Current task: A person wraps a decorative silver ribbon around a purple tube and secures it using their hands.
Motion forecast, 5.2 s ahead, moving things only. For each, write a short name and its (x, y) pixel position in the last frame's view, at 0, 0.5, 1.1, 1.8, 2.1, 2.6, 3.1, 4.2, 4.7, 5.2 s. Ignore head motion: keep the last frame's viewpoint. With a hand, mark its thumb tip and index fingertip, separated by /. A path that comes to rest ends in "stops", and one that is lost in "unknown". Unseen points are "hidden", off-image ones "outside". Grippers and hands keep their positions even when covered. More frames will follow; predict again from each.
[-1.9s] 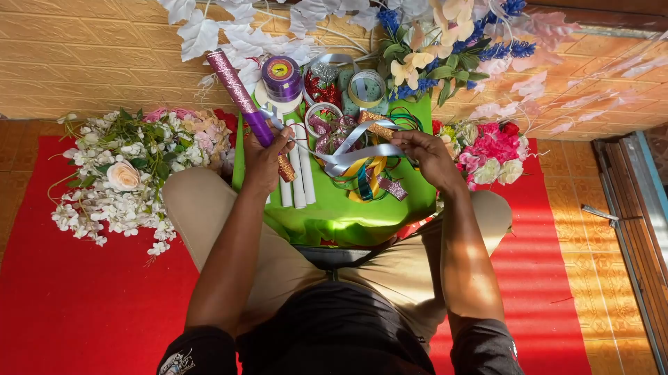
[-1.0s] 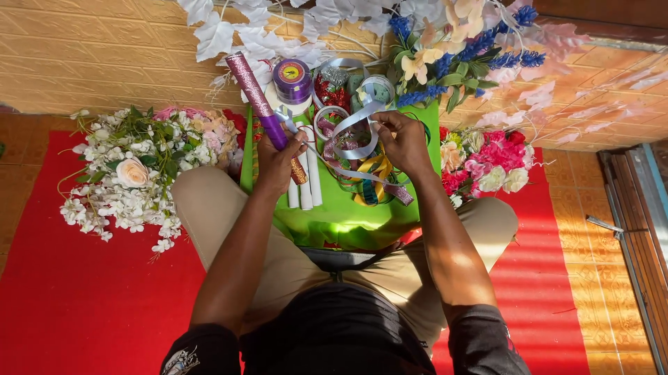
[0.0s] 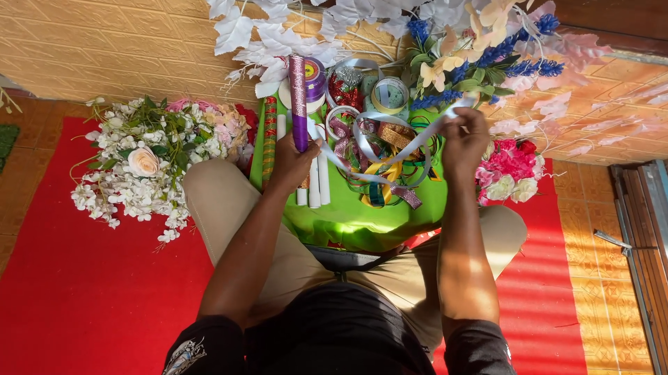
purple and pink glitter tube: (300, 117) (286, 118) (336, 141) (361, 175) (354, 168) (341, 158) (343, 160) (353, 175) (349, 176) (349, 183)
silver satin ribbon: (391, 161) (413, 154) (369, 184) (385, 184) (384, 182) (382, 178) (381, 178) (384, 179) stops
left hand: (320, 141)/(313, 136) (306, 140)/(299, 139) (330, 145)/(342, 153) (368, 194)/(360, 180) (349, 159)/(360, 172) (340, 151)/(346, 154) (348, 155)/(349, 151) (362, 176)/(360, 164) (350, 161)/(361, 164) (356, 167)/(365, 167)
right hand: (448, 116)/(454, 109) (497, 132)/(505, 121) (383, 145)/(391, 124) (409, 156)/(407, 154) (406, 158)/(405, 156) (402, 158)/(400, 157) (400, 158)/(397, 155) (400, 159)/(398, 156) (399, 159)/(396, 157) (395, 160)/(388, 154)

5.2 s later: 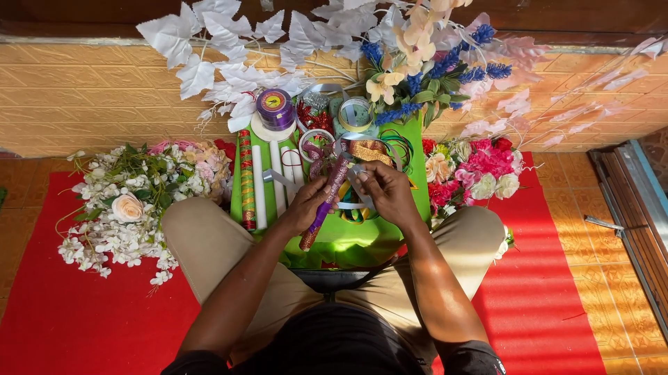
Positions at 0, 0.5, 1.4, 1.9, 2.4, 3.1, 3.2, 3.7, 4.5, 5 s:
purple and pink glitter tube: (326, 202) (324, 208) (324, 212) (324, 210) (330, 202) (332, 199) (331, 200) (334, 195) stops
silver satin ribbon: (359, 192) (355, 186) (356, 185) (356, 183) (360, 178) stops
left hand: (330, 186)/(340, 185) (333, 190)/(343, 189) (340, 196)/(343, 192) (340, 196)/(344, 190) (346, 190)/(352, 186) (348, 166)/(356, 161) (345, 166)/(355, 163) (344, 165)/(345, 159) stops

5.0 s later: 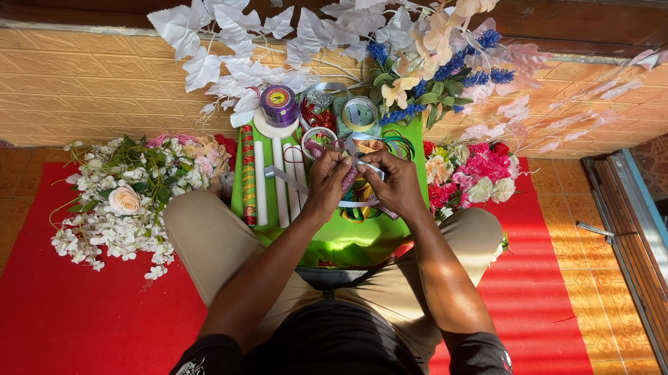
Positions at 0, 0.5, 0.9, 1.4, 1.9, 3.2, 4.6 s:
purple and pink glitter tube: (339, 191) (341, 190) (340, 190) (339, 191) (334, 196) (317, 199) (334, 225)
left hand: (346, 159)/(348, 161) (347, 159)/(345, 158) (346, 158)/(352, 154) (347, 158)/(355, 153) (345, 163)/(353, 155) (330, 163)/(337, 145) (340, 176)/(356, 176)
right hand: (361, 166)/(361, 161) (362, 164)/(362, 161) (361, 165)/(360, 161) (361, 164)/(361, 161) (360, 165)/(358, 161) (387, 167)/(384, 173) (372, 171)/(375, 175)

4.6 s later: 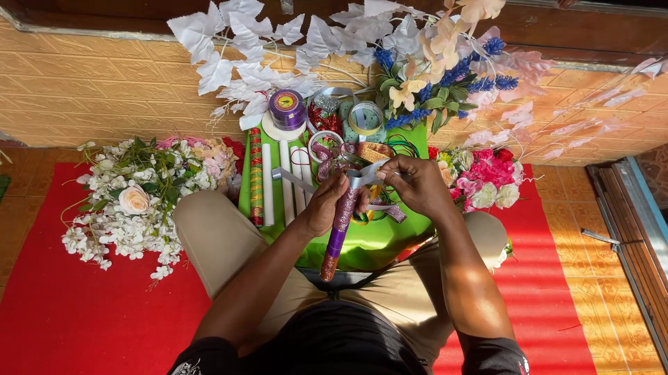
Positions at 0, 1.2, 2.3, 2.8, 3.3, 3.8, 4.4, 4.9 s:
purple and pink glitter tube: (340, 226) (352, 222) (350, 187) (349, 190) (347, 187) (349, 187) (350, 189) (354, 194)
silver satin ribbon: (371, 173) (369, 169) (360, 144) (362, 149) (352, 129) (351, 129) (351, 127) (366, 147)
left hand: (347, 178)/(363, 179) (335, 163)/(344, 169) (329, 141)/(340, 147) (328, 145)/(341, 148) (332, 148)/(345, 150) (340, 154)/(349, 153) (339, 153)/(354, 142) (342, 156)/(349, 143)
right hand: (379, 173)/(382, 177) (343, 216)/(340, 208) (341, 188)/(352, 160) (340, 189)/(348, 160) (341, 188)/(346, 149) (343, 194)/(346, 154) (341, 198)/(350, 158) (344, 192)/(351, 155)

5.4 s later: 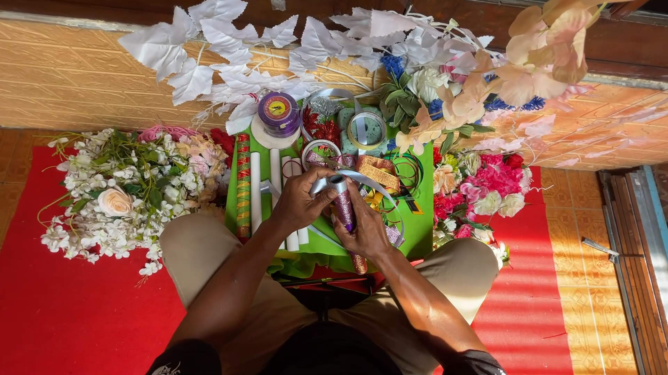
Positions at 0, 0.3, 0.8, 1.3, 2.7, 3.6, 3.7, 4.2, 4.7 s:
purple and pink glitter tube: (350, 224) (352, 223) (352, 222) (356, 218) (346, 209) (336, 194) (335, 192) (337, 186) (337, 184)
silver satin ribbon: (365, 182) (366, 182) (366, 181) (366, 182) (362, 179) (296, 189) (297, 188) (298, 183) (297, 183)
left hand: (336, 192)/(336, 177) (331, 186)/(337, 179) (326, 182)/(332, 184) (331, 182)/(333, 186) (331, 173)/(328, 165) (296, 153)/(295, 144) (294, 153)/(294, 143) (293, 160)/(290, 140) (292, 165)/(285, 140)
right hand: (339, 219)/(348, 179) (341, 216)/(351, 178) (341, 213)/(352, 176) (347, 207)/(356, 170) (327, 222)/(342, 169) (347, 214)/(338, 198) (344, 213)/(336, 195) (343, 207)/(339, 187) (342, 200)/(347, 180)

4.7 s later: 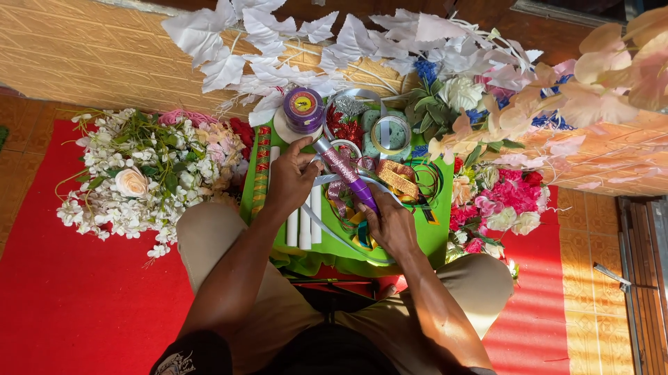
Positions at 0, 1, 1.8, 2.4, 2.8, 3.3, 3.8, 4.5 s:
right hand: (361, 204)/(367, 184) (366, 207)/(359, 193) (366, 207)/(362, 194) (363, 203)/(367, 187) (361, 201)/(367, 185) (355, 209)/(365, 192) (370, 203)/(366, 196) (372, 199)/(381, 190)

